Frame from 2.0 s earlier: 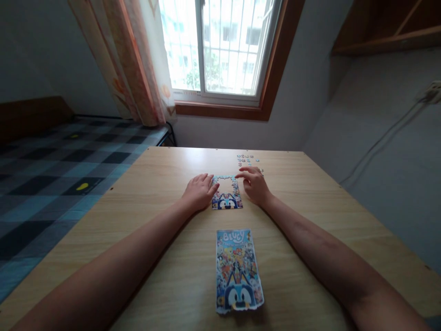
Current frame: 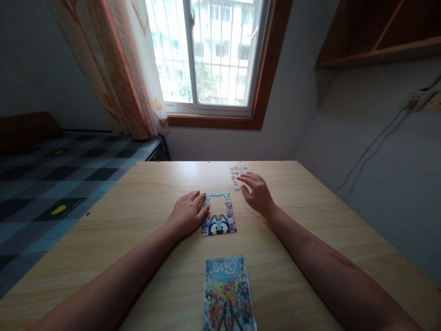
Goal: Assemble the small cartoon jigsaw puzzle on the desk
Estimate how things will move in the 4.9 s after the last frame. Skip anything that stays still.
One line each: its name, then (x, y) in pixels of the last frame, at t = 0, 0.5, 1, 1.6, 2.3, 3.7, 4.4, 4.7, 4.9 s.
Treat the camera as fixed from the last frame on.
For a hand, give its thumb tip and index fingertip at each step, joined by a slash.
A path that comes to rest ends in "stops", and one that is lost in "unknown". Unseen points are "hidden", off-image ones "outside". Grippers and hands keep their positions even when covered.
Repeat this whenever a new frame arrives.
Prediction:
right hand: (244, 187)/(236, 179) (265, 184)/(261, 174) (262, 183)/(257, 175) (245, 190)/(242, 181) (257, 183)/(257, 178) (252, 173)/(252, 171) stops

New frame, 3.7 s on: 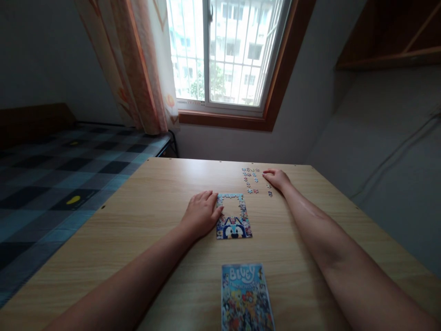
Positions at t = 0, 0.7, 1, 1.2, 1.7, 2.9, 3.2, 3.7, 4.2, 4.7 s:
small light blue jigsaw piece: (264, 175) (264, 174) (264, 175) (265, 175) (264, 176) (248, 178) (233, 198) (231, 198) (224, 198) (239, 195)
left hand: (221, 206)/(218, 195) (221, 207)/(218, 195) (221, 207)/(218, 195) (221, 206)/(218, 195) (221, 207)/(218, 195) (222, 205)/(222, 194) (227, 206)/(230, 200) (229, 206)/(231, 201) (222, 199)/(223, 198) (222, 203)/(221, 196)
right hand: (264, 175)/(264, 173) (264, 175)/(264, 173) (268, 177)/(263, 173) (267, 176)/(263, 173) (264, 177)/(264, 175) (248, 180)/(248, 175) (234, 201)/(232, 196) (231, 205)/(230, 196) (229, 202)/(226, 202) (241, 195)/(236, 197)

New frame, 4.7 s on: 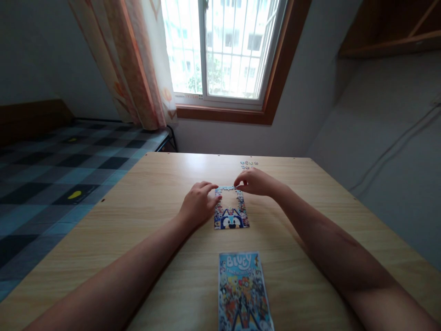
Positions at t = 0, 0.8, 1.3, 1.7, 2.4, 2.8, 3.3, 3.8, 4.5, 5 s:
left hand: (219, 195)/(219, 189) (220, 201)/(219, 194) (220, 201)/(219, 194) (219, 201)/(219, 194) (215, 192)/(216, 195) (215, 191)/(210, 202) (213, 193)/(206, 204) stops
right hand: (238, 188)/(234, 190) (237, 192)/(234, 193) (238, 191)/(234, 195) (242, 186)/(234, 189) (265, 165)/(259, 165) (267, 168)/(261, 167) (261, 172)/(254, 170) (258, 173)/(253, 170) (259, 179)/(259, 178) (259, 181)/(259, 178)

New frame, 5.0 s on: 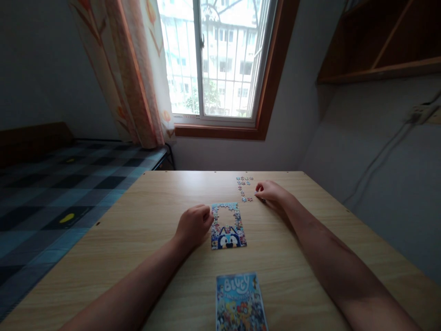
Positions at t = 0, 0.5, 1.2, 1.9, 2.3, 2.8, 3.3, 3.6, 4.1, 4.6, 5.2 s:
small light blue jigsaw piece: (256, 193) (237, 200) (224, 208) (220, 209) (222, 206) (226, 208) stops
left hand: (210, 213)/(203, 223) (216, 212)/(212, 216) (221, 216)/(221, 210) (217, 212)/(218, 209) (215, 211)/(217, 206) (215, 218)/(216, 211) stops
right hand: (257, 196)/(256, 193) (239, 201)/(238, 198) (225, 212)/(225, 207) (224, 210)/(221, 213) (226, 206)/(223, 208) (230, 210)/(226, 211) (229, 210)/(226, 212) (229, 210)/(226, 212) (231, 205)/(227, 205) (229, 209)/(227, 210) (236, 196)/(227, 198)

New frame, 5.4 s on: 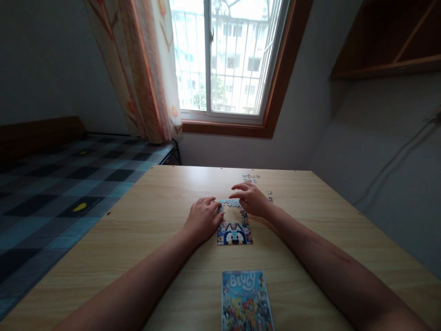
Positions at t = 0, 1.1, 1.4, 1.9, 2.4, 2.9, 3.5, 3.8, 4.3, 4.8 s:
small blue patterned jigsaw piece: hidden (250, 196) (251, 199) (251, 199) (241, 200) (222, 200) stops
left hand: (221, 214)/(221, 206) (221, 213)/(221, 206) (221, 214)/(221, 206) (221, 214)/(221, 206) (220, 211)/(221, 203) (221, 205)/(220, 201) stops
right hand: (241, 198)/(230, 200) (252, 196)/(249, 196) (252, 201)/(251, 201) (252, 202)/(249, 201) (240, 203)/(242, 200) (224, 202)/(221, 196) (223, 204)/(220, 198) (227, 202)/(221, 198) (224, 200)/(226, 198) (223, 205)/(221, 205)

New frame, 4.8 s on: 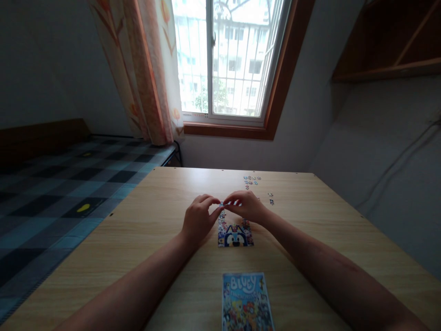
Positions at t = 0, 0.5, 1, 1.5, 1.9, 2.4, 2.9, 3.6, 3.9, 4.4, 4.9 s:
left hand: (222, 206)/(220, 205) (220, 209)/(220, 206) (221, 212)/(220, 209) (220, 212)/(220, 209) (220, 212)/(220, 209) (220, 212)/(220, 209) (219, 209)/(220, 204) (217, 206)/(220, 198) (211, 202)/(212, 196) (207, 203)/(207, 197) (208, 205)/(210, 202)
right hand: (224, 207)/(222, 206) (232, 206)/(228, 208) (229, 207)/(226, 209) (240, 197)/(231, 197) (236, 205)/(229, 209) (240, 200)/(229, 199) (246, 196)/(234, 193) (267, 224)/(255, 202) (277, 230)/(275, 211) (276, 215)/(277, 201) (281, 198)/(282, 190)

